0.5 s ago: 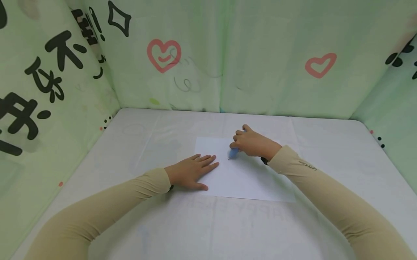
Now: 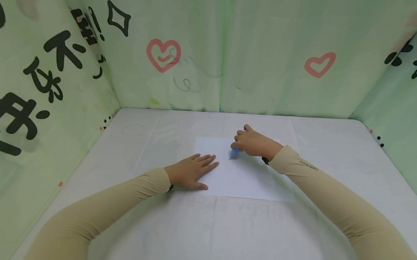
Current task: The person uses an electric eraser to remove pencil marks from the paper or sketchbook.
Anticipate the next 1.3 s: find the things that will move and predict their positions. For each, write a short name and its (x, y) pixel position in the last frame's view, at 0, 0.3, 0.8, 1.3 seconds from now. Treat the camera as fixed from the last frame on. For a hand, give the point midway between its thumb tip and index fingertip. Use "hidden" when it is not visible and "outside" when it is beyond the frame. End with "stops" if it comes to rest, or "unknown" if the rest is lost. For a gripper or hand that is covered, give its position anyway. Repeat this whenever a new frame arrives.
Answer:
blue electric eraser: (237, 150) (239, 150) (248, 150) (260, 135)
right hand: (243, 150) (246, 150) (255, 150) (262, 140)

